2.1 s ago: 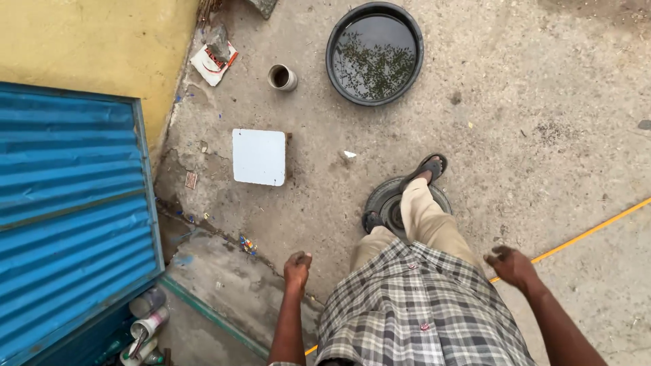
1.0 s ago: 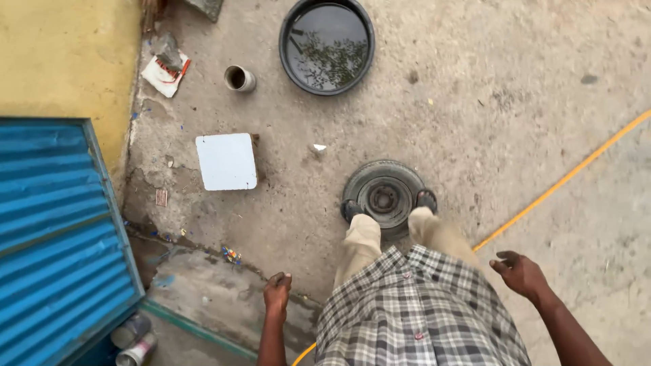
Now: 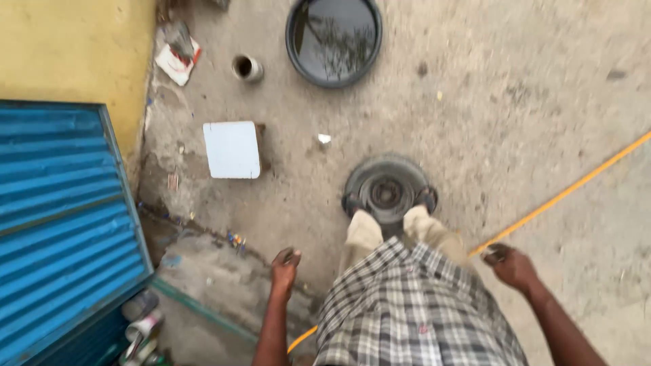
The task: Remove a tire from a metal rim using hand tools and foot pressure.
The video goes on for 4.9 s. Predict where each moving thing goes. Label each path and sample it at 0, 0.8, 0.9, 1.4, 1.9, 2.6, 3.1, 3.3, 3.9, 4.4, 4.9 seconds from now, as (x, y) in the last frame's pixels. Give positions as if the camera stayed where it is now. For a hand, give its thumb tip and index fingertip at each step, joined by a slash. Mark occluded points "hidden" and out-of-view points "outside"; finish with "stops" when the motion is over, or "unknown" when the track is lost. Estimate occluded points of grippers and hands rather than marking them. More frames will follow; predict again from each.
left hand: (298, 248)/(292, 243) (302, 243)/(296, 237) (299, 239)/(292, 233) (298, 245)/(290, 242) (309, 233)/(301, 229) (299, 264)/(299, 271) (308, 243)/(302, 241) (314, 239)/(307, 237) (306, 241)/(300, 238) (315, 233)/(307, 231) (322, 215)/(314, 214)
right hand: (482, 253)/(492, 245) (496, 248)/(507, 240) (494, 249)/(505, 242) (482, 249)/(493, 242) (475, 255)/(484, 248) (481, 239)/(492, 232) (484, 243)/(493, 236) (477, 249)/(488, 242) (479, 240)/(491, 233) (473, 246)/(483, 238) (471, 251)/(480, 242)

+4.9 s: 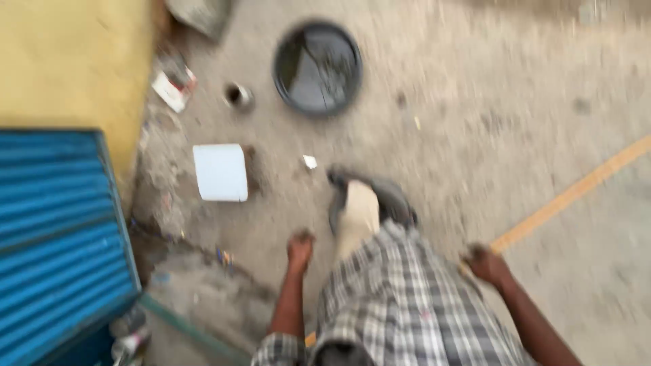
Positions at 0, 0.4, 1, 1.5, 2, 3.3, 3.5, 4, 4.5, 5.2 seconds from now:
left hand: (314, 238)/(307, 238) (310, 256)/(302, 255) (338, 218)/(327, 216) (327, 237)/(318, 235) (335, 226)/(324, 222) (357, 200)/(348, 201) (338, 227)/(328, 225) (350, 237)/(339, 236) (363, 229)/(354, 228) (354, 237)/(344, 233)
right hand: (462, 263)/(470, 253) (465, 257)/(474, 250) (463, 255)/(472, 247) (480, 269)/(490, 264) (469, 243)/(478, 237) (491, 278)/(501, 270) (493, 264)/(507, 257) (483, 256)/(494, 247) (489, 255)/(499, 246) (479, 255)/(487, 245)

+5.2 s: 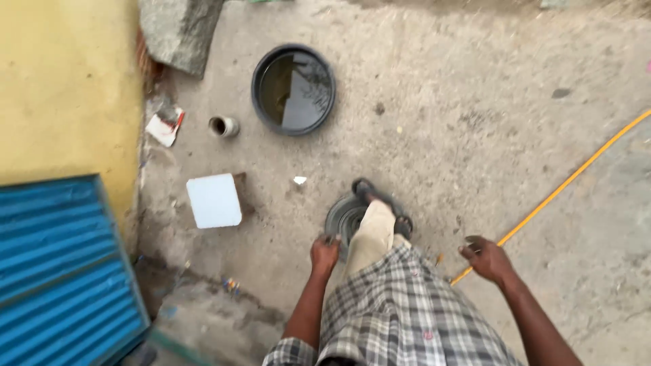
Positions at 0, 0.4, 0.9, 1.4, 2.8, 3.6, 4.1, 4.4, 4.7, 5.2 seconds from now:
left hand: (339, 236)/(330, 234) (334, 242)/(324, 240) (338, 243)/(327, 240) (295, 248)/(287, 247) (290, 299)/(287, 298) (293, 313)/(292, 311) (295, 323)/(295, 321) (290, 309)/(283, 304) (273, 273)/(269, 272) (283, 259)/(280, 258)
right hand: (460, 242)/(470, 232) (462, 248)/(473, 238) (457, 250)/(466, 238) (464, 260)/(474, 249) (464, 264)/(473, 253) (457, 263)/(465, 250) (459, 267)/(466, 254) (462, 269)/(471, 257) (458, 281)/(467, 272) (449, 290)/(459, 283)

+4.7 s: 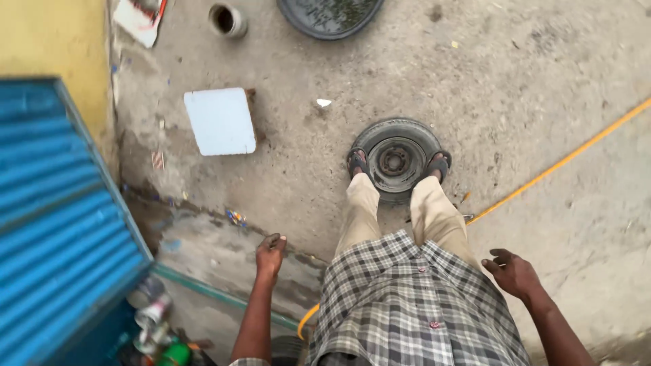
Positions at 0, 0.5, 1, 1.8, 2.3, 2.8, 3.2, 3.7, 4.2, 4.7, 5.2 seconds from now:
left hand: (285, 237)/(281, 234) (297, 224)/(294, 221) (293, 215)/(286, 210) (285, 186)/(279, 184) (310, 164)/(304, 161) (324, 181)/(319, 174) (296, 159)/(292, 160) (309, 172)/(303, 169) (347, 159)/(340, 150) (306, 159)/(299, 159) (340, 150)/(332, 142)
right hand: (486, 262)/(495, 253) (474, 270)/(485, 263) (478, 268)/(488, 261) (481, 260)/(494, 254) (473, 273)/(485, 270) (473, 271)/(485, 268) (480, 275)/(486, 275) (466, 261)/(476, 260) (476, 263)/(489, 261) (447, 276)/(456, 276) (467, 235)/(476, 244)

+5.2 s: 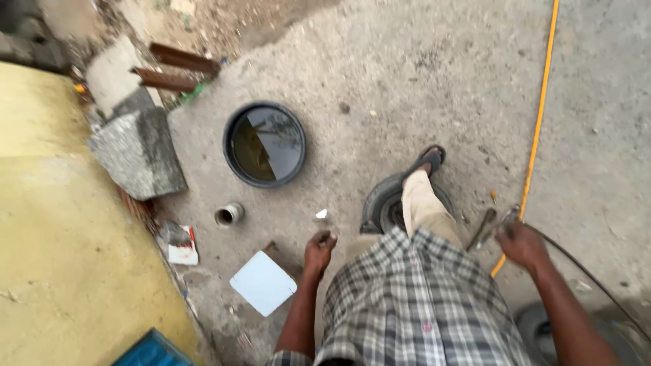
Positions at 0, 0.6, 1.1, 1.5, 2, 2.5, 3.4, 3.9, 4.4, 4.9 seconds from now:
left hand: (334, 235)/(327, 231) (327, 255)/(321, 253) (347, 247)/(338, 243) (346, 266)/(337, 263) (367, 286)/(353, 272) (355, 282)/(357, 277) (361, 244)/(348, 227) (365, 238)/(350, 223) (366, 236)/(352, 223) (372, 226)/(356, 214)
right hand: (493, 227)/(510, 227) (492, 278)/(502, 272) (506, 297)/(512, 292) (516, 306)/(526, 299) (477, 361)/(483, 354) outside/(440, 365) (417, 187)/(426, 186) (429, 184)/(433, 188) (500, 191)/(489, 191) (481, 201)/(472, 202)

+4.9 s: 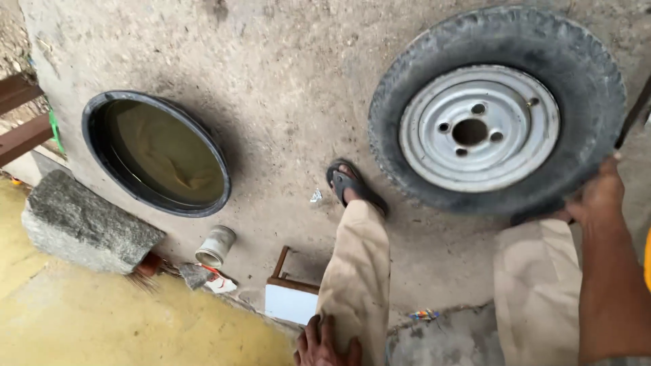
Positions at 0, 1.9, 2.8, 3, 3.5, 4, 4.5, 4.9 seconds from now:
silver tire lever: outside outside outside outside (625, 291) outside hidden hidden
dark looped tire iron: (636, 114) (636, 114) (647, 88) (650, 85) (611, 313) outside outside outside
right hand: (609, 143)/(579, 136) outside (633, 89)/outside (634, 87)/(646, 78) (623, 319)/(618, 298) outside unknown

